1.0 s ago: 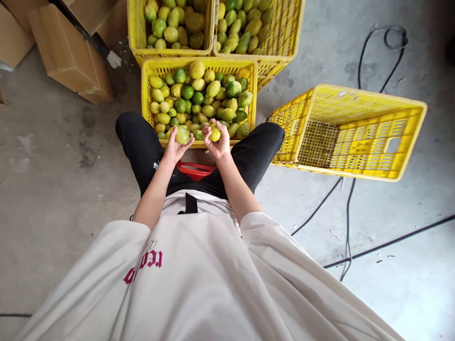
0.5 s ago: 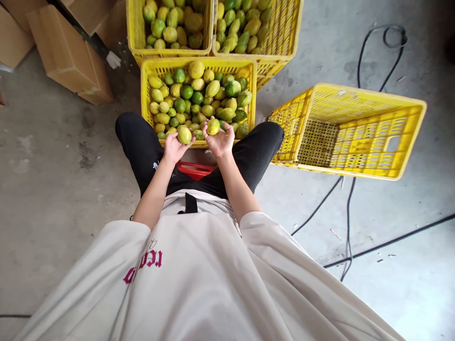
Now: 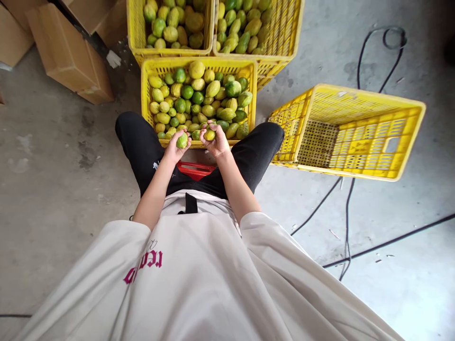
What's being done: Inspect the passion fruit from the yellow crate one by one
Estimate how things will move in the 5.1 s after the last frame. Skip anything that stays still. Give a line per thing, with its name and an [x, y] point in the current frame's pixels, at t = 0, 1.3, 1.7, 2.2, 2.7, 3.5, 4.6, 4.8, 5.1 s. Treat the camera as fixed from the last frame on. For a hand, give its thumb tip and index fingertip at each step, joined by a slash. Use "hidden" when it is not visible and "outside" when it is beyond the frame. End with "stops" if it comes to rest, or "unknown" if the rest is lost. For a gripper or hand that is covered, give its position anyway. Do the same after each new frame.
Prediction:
oval yellow-green fruit: [210, 135] [211, 127] [213, 127] [211, 132] [215, 131] [216, 132] [215, 122] [219, 127] [218, 125]
right hand: [208, 123]/[212, 121] [215, 118]/[215, 118] [220, 115]/[215, 118] [210, 121]/[213, 115] [214, 119]/[216, 117] [214, 120]/[217, 120] [224, 117]/[223, 120] [220, 115]/[219, 120] [223, 117]/[219, 116]

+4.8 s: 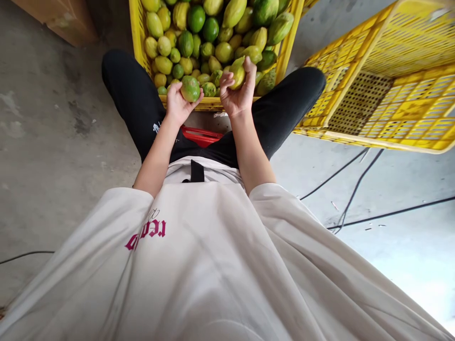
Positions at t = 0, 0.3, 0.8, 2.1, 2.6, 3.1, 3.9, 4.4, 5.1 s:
round green fruit: [190, 88] [190, 87] [187, 89] [185, 98] outside hidden hidden hidden hidden
oval yellow-green fruit: [235, 75] [234, 71] [232, 74] outside hidden hidden hidden hidden hidden
small mottled green fruit: [208, 90] [208, 90] [208, 90] [208, 90] [208, 90] [208, 90] [208, 90] [208, 90] [202, 78]
left hand: [179, 80]/[186, 73] [178, 77]/[189, 74] [178, 74]/[187, 73] [177, 90]/[180, 85] outside [201, 84]/[199, 83] [203, 97]/[203, 88] [209, 93]/[200, 87] [206, 82]/[203, 77]
right hand: [239, 55]/[236, 64] [243, 57]/[237, 55] [232, 57]/[232, 62] outside [233, 85]/[232, 79] [227, 84]/[228, 80] [204, 94]/[204, 82] [206, 93]/[204, 83] [203, 71]/[205, 72]

